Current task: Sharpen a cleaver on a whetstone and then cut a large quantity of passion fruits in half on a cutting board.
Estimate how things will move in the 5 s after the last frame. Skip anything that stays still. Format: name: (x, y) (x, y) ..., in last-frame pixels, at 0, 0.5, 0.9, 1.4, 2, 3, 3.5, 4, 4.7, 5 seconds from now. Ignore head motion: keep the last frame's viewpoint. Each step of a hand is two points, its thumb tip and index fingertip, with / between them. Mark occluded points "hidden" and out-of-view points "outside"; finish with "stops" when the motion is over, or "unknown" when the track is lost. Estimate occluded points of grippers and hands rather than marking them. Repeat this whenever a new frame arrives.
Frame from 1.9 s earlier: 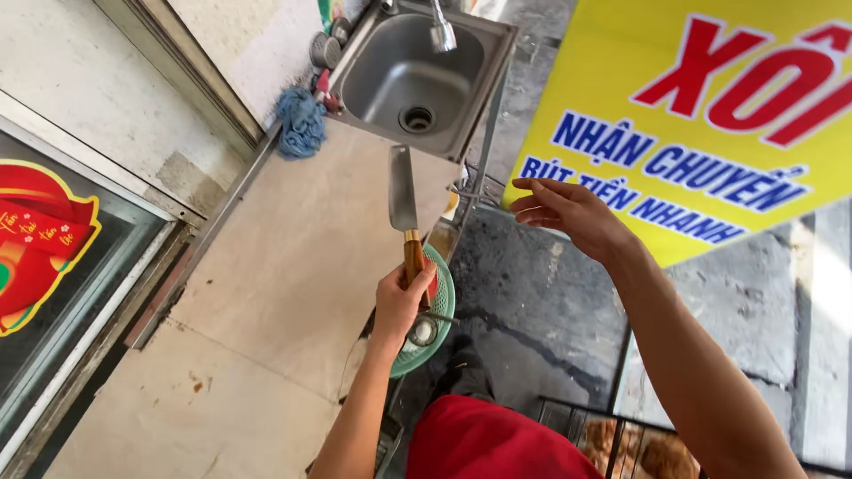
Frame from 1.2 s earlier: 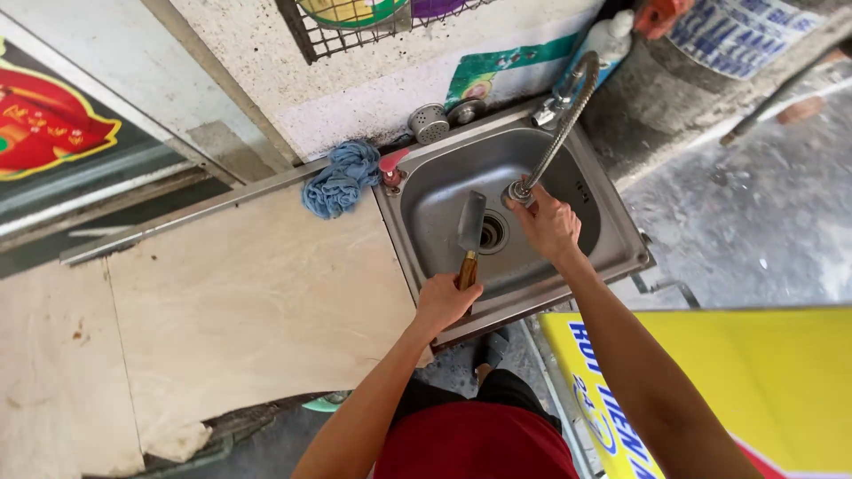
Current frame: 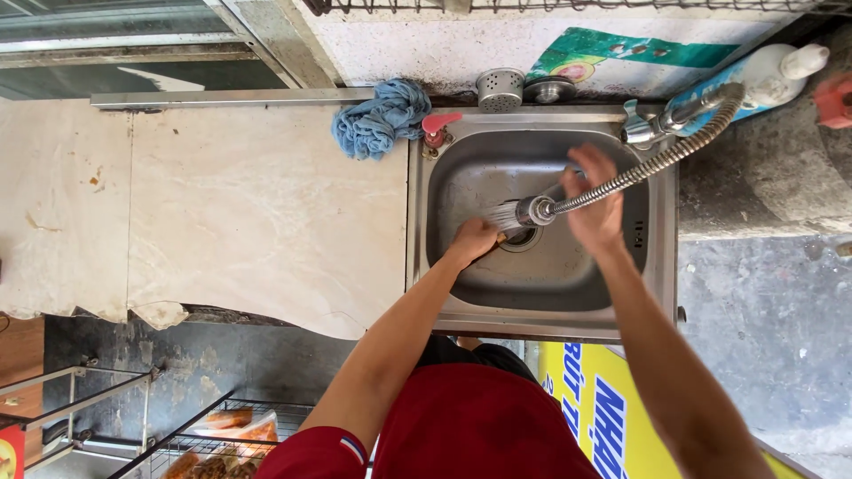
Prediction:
cleaver with wooden handle: (549, 194) (548, 194) (548, 194) (548, 194) (548, 194) (501, 224) (490, 222) (475, 241) (455, 243) (454, 250)
flexible metal faucet hose with spray head: (639, 173) (639, 173) (639, 173) (639, 173) (639, 173) (632, 171) (631, 166) (623, 153) stops
chrome faucet handle: (636, 124) (636, 124) (636, 124) (636, 124) (636, 124) (636, 124) (636, 124) (626, 103) (640, 113) (633, 100)
left hand: (497, 228)/(500, 237) (480, 200)/(506, 193) (528, 158)/(542, 169) (508, 181)/(523, 185) (482, 211)/(521, 213) (474, 234)/(458, 260) (464, 259)/(453, 247) (456, 279)/(445, 270) (434, 295)/(418, 270) (430, 298)/(417, 283)
right hand: (568, 173)/(570, 158) (495, 175)/(485, 186) (468, 238)/(471, 211) (515, 185)/(516, 176) (474, 194)/(479, 191) (530, 219)/(539, 194) (537, 228)/(534, 188) (609, 108)/(618, 102) (639, 108)/(638, 103) (627, 98)/(637, 101)

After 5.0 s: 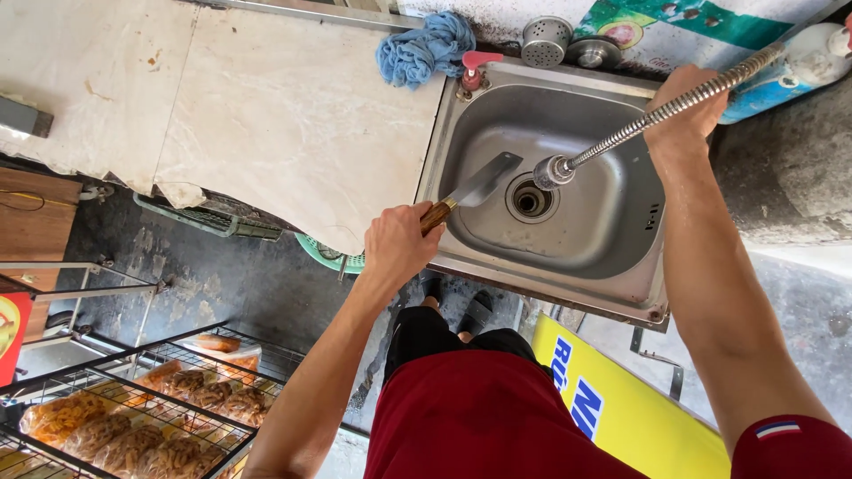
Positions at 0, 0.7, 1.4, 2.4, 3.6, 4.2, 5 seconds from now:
cleaver with wooden handle: (471, 189) (471, 194) (446, 194) outside outside (288, 152) (336, 126)
left hand: (438, 228)/(429, 214) (438, 232)/(432, 215) (421, 232)/(416, 218) outside outside (238, 194)/(261, 210) (314, 203)/(331, 202)
right hand: (671, 93)/(680, 98) (699, 69)/(689, 76) (556, 156)/(541, 156) (144, 60)/(140, 73) (109, 112)/(110, 78) (591, 191)/(594, 203) (624, 170)/(639, 156)

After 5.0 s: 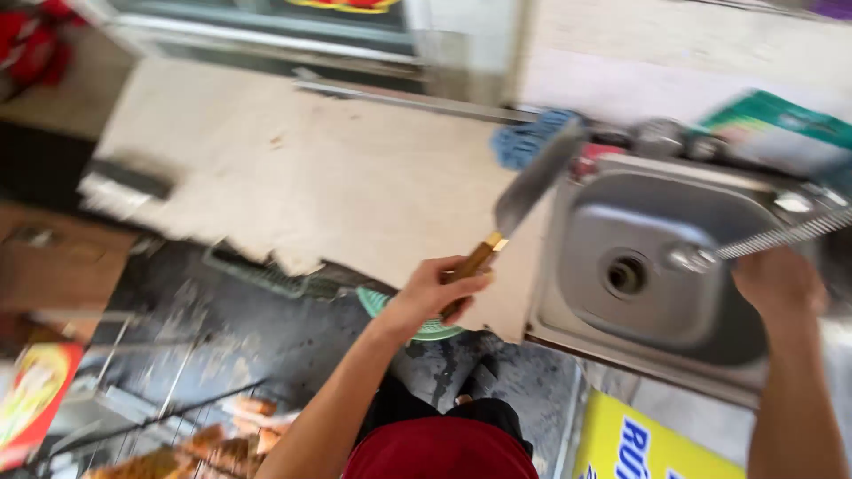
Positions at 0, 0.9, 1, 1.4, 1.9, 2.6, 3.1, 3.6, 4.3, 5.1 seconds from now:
cleaver with wooden handle: (516, 208) outside outside outside (32, 59) (66, 70) (85, 99) (45, 163) (107, 201) (28, 177)
left hand: (487, 279)/(491, 277) outside/(19, 296) outside outside (17, 115)/(44, 115) (32, 105)/(53, 114) (44, 129)/(66, 134) (11, 164)/(37, 169) (27, 177)/(58, 195) outside/(7, 166)
right hand: (738, 248)/(749, 235) (145, 218)/(155, 182) (135, 214)/(141, 177) (85, 180)/(99, 146) (148, 188)/(167, 161) (68, 154)/(106, 145) (74, 158)/(139, 162) (27, 164)/(51, 165) (73, 201)/(62, 213) outside/(13, 187)

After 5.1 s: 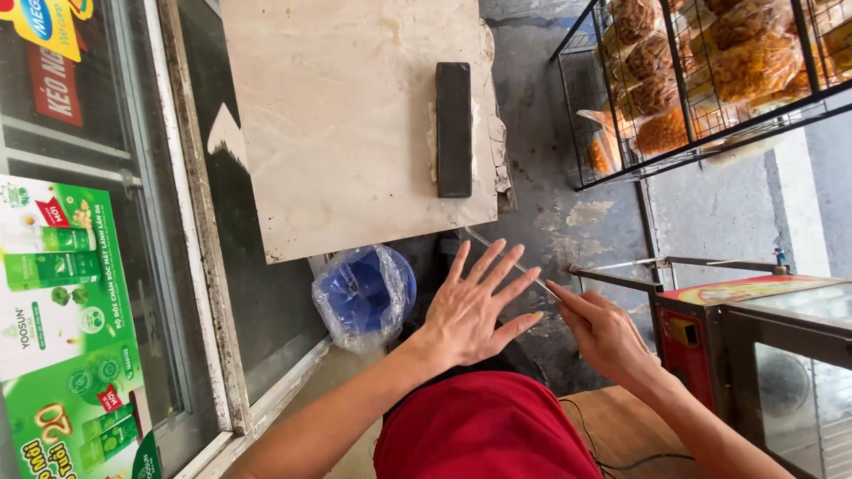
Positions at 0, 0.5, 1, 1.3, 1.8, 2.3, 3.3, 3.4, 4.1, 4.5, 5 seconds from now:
cleaver with wooden handle: (532, 277) (474, 25) (542, 251) (532, 240) (454, 3) (558, 225) (512, 235) (498, 182) (543, 273) (507, 186) (497, 134)
left hand: (536, 321)/(536, 267) (478, 7)/outside (527, 277)/(522, 220) (545, 250)/(536, 191) (446, 8)/outside (534, 206)/(522, 150) (540, 276)/(536, 230) (526, 210)/(520, 165) (550, 321)/(533, 257) (524, 203)/(518, 146) (500, 179)/(484, 123)
right hand: (566, 309)/(555, 280) (474, 40)/(484, 46) (573, 276)/(561, 242) (548, 268)/(551, 273) (477, 33)/(474, 19) (592, 273)/(583, 242) (535, 273)/(553, 292) (518, 212)/(537, 230) (574, 292)/(562, 261) (524, 210)/(535, 223) (532, 165)/(511, 136)

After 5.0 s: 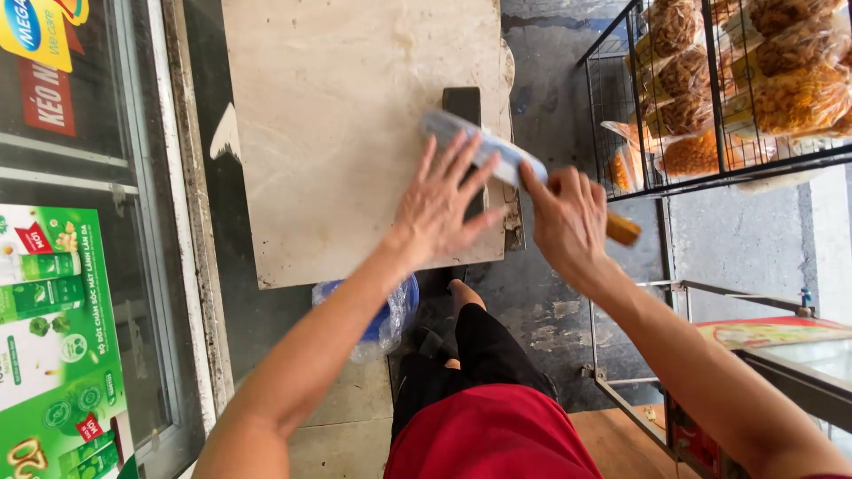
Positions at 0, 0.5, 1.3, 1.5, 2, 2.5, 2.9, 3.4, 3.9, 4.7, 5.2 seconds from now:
cleaver with wooden handle: (509, 162) (538, 279) (548, 308) (541, 316) (291, 459) outside outside outside outside outside outside
left hand: (507, 214)/(496, 151) (550, 310)/(549, 243) (543, 365)/(542, 300) (555, 388)/(551, 309) outside outside outside outside outside outside outside
right hand: (543, 199)/(524, 166) (550, 305)/(560, 317) (588, 338)/(571, 305) (562, 328)/(547, 301) (366, 407)/(357, 400) outside outside outside outside outside outside

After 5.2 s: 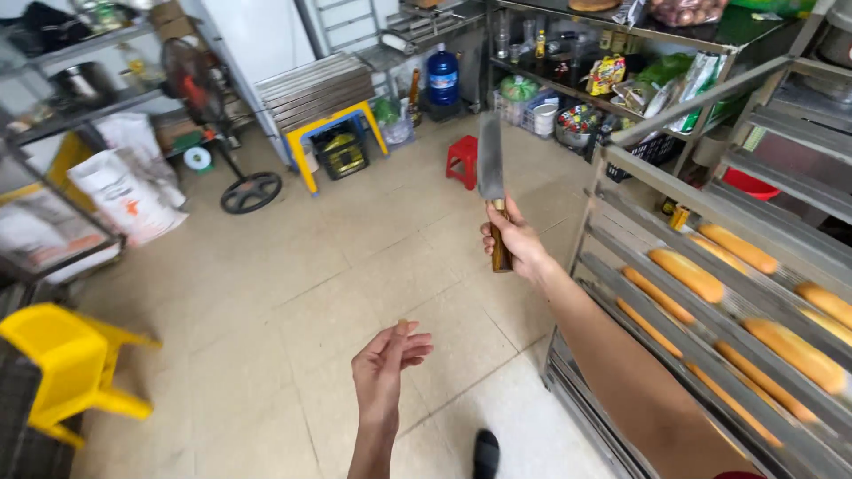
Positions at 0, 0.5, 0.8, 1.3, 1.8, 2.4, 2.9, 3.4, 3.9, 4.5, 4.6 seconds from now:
cleaver with wooden handle: (494, 180) (471, 91) (493, 49) (560, 6) outside outside outside outside outside outside outside
left hand: (400, 325)/(417, 326) (370, 157)/(371, 154) (395, 97)/(394, 96) (496, 33)/(499, 32) (562, 1)/(566, 1) outside (718, 7)/outside outside outside outside outside
right hand: (489, 209)/(498, 188) (462, 104)/(468, 108) (485, 67)/(489, 75) (548, 26)/(552, 28) outside outside outside outside outside outside/(580, 1) outside/(582, 1)

